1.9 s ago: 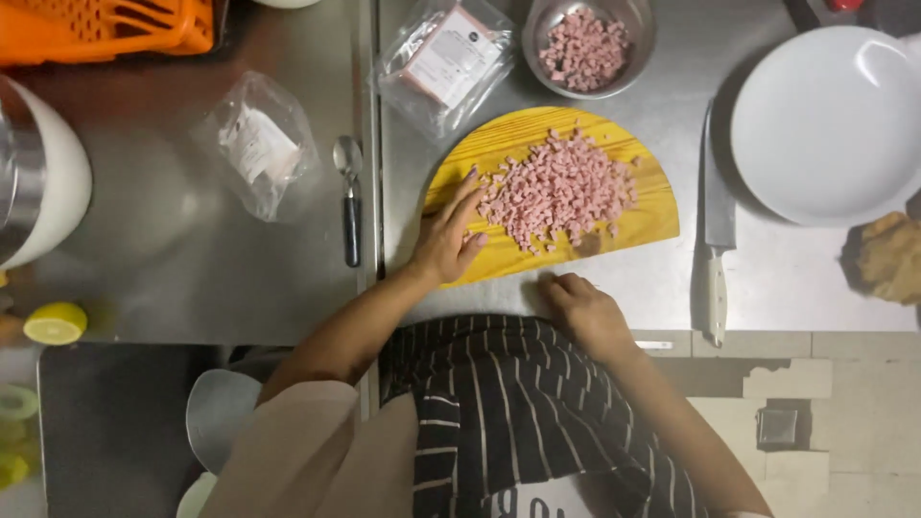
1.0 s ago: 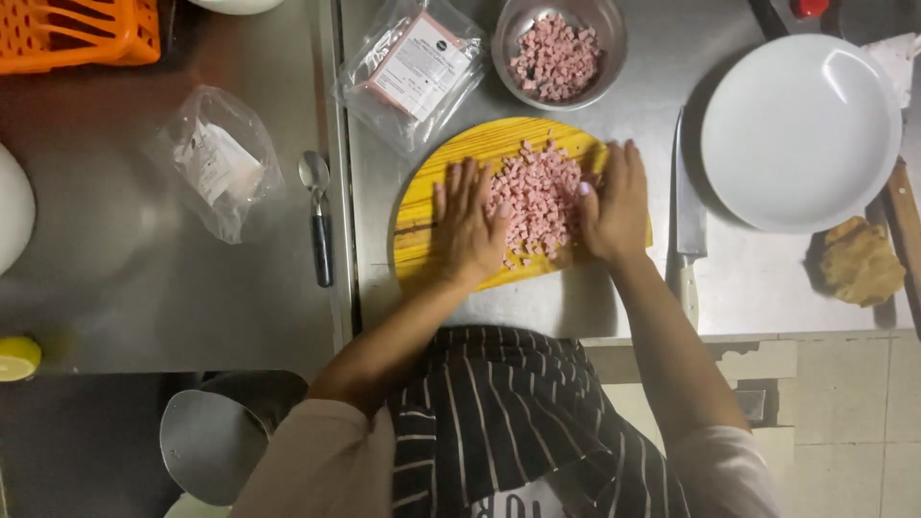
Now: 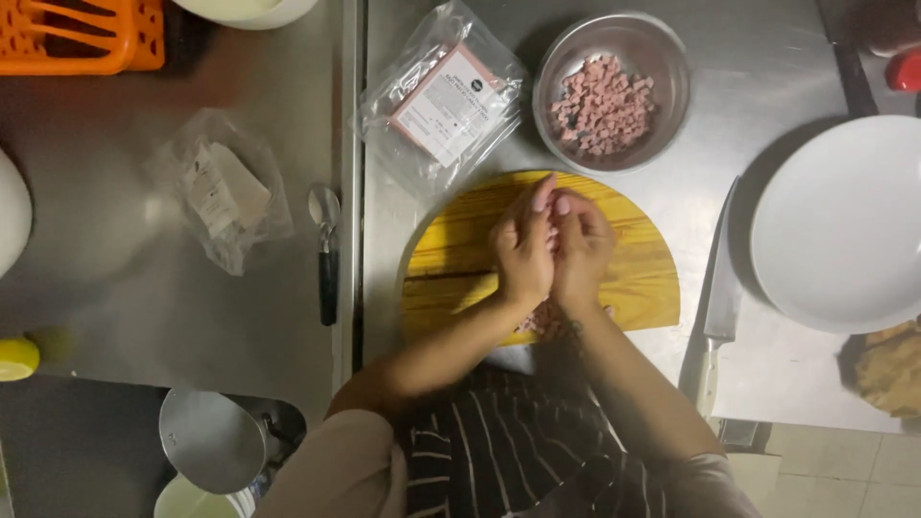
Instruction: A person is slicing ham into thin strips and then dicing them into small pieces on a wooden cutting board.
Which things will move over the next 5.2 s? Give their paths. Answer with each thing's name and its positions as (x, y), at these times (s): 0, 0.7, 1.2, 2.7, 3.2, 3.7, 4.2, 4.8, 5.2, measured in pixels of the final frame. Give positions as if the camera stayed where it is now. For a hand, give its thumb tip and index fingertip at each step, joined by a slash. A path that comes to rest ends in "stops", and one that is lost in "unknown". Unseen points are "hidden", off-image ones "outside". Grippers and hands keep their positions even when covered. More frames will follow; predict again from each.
diced ham pile: (553, 230) (627, 92) (535, 271) (530, 307) (531, 288) (536, 281) (531, 274) (516, 248) (547, 260)
left hand: (543, 203)/(560, 178) outside/(641, 11) outside (562, 238)/(585, 216) (488, 236)/(541, 231) (510, 234)/(543, 214) (492, 223)/(539, 207) (497, 237)/(533, 210) (545, 266)/(553, 221)
right hand: (565, 203)/(556, 210) (718, 18)/(661, 29) (619, 88)/(601, 36) (588, 161)/(583, 154) (579, 182)/(581, 163) (589, 221)/(583, 203) (486, 344)/(551, 274) (498, 282)/(513, 231) (582, 288)/(582, 233)

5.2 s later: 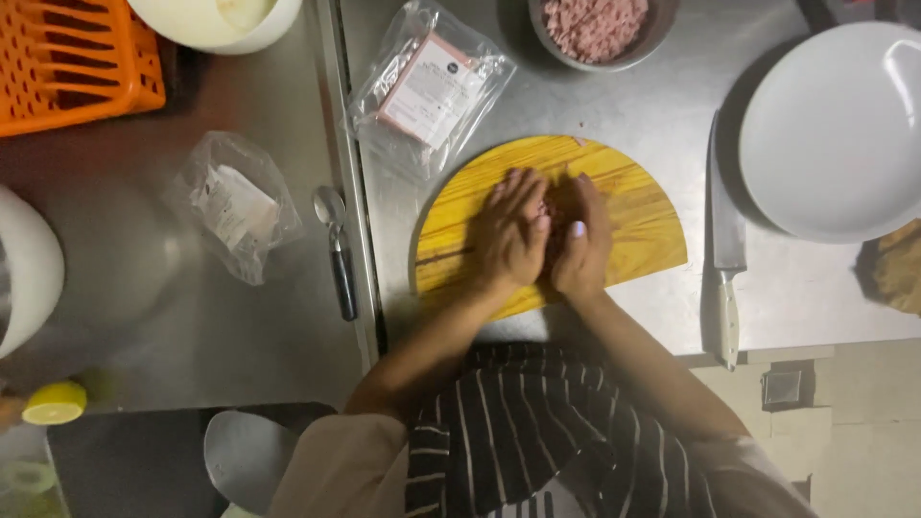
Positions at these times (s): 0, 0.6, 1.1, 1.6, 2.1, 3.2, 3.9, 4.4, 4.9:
diced ham pile: (548, 223) (556, 179) (608, 9) stops
left hand: (544, 216)/(545, 176) (526, 133)/(569, 111) outside outside (501, 18)/(550, 7) (500, 238)/(498, 212) (465, 252)/(465, 227) (457, 247)/(460, 228) (456, 249)/(459, 233)
right hand: (581, 226)/(574, 178) (608, 167)/(582, 144) outside outside (642, 13)/outside (587, 123)/(590, 117) (512, 248)/(542, 188) (493, 309)/(483, 292) (505, 296)/(529, 289)

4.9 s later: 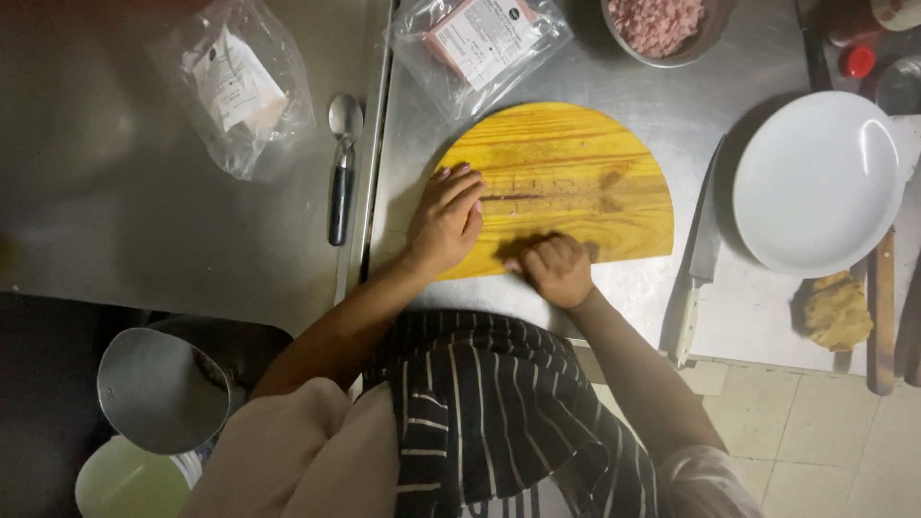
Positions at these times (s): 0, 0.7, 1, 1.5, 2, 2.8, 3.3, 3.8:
left hand: (478, 199)/(485, 184) (477, 196)/(486, 178) (478, 191)/(486, 176) (479, 199)/(487, 185) (481, 196)/(486, 185) (484, 197)/(490, 186) (483, 197)/(489, 186) (514, 249)/(526, 195)
right hand: (508, 260)/(531, 260) outside outside (695, 14)/(695, 25) (691, 32)/(694, 23) (583, 273)/(576, 266) (632, 229)/(635, 220) outside

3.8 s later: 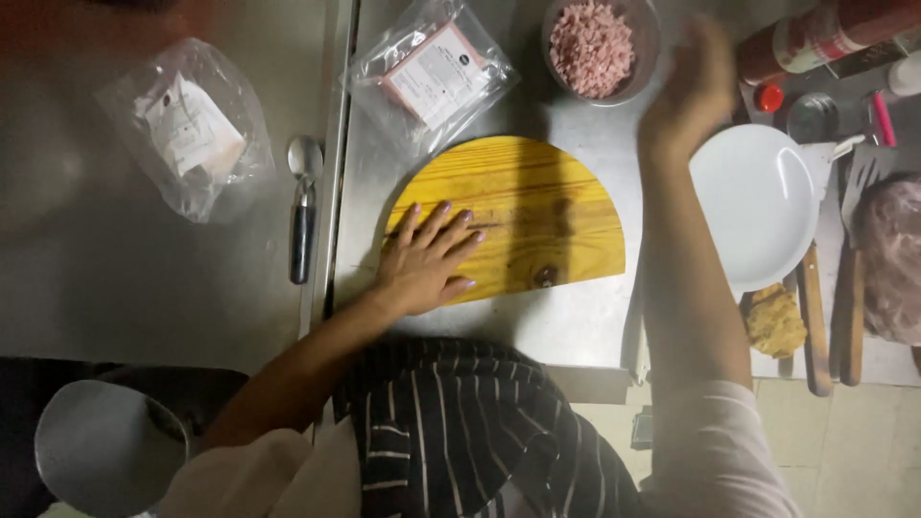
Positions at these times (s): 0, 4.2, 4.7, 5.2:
right hand: (708, 40)/(714, 21) outside/(488, 502) outside/(478, 491) outside/(473, 463)

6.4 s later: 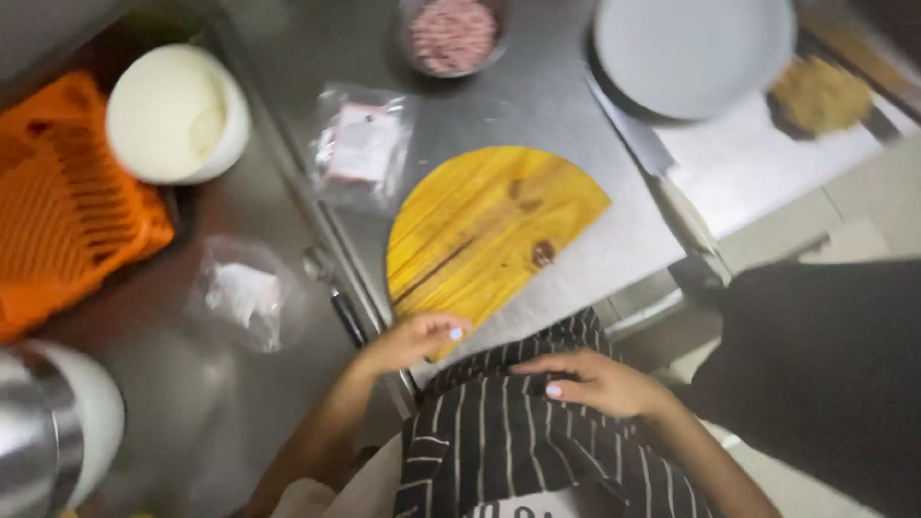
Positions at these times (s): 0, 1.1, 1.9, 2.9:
sealed ham packet with white label: (361, 144) (483, 219) (519, 255) (529, 252)
white-handled chef's knife: (648, 155) (675, 198) (563, 250) (622, 324)
left hand: (456, 333)/(471, 324) (477, 257)/(433, 186) (538, 271)/(511, 220) (538, 272)/(512, 220)
right hand: (549, 388)/(518, 370) (673, 245)/(693, 237) (580, 303)/(587, 301) (625, 343)/(644, 384)

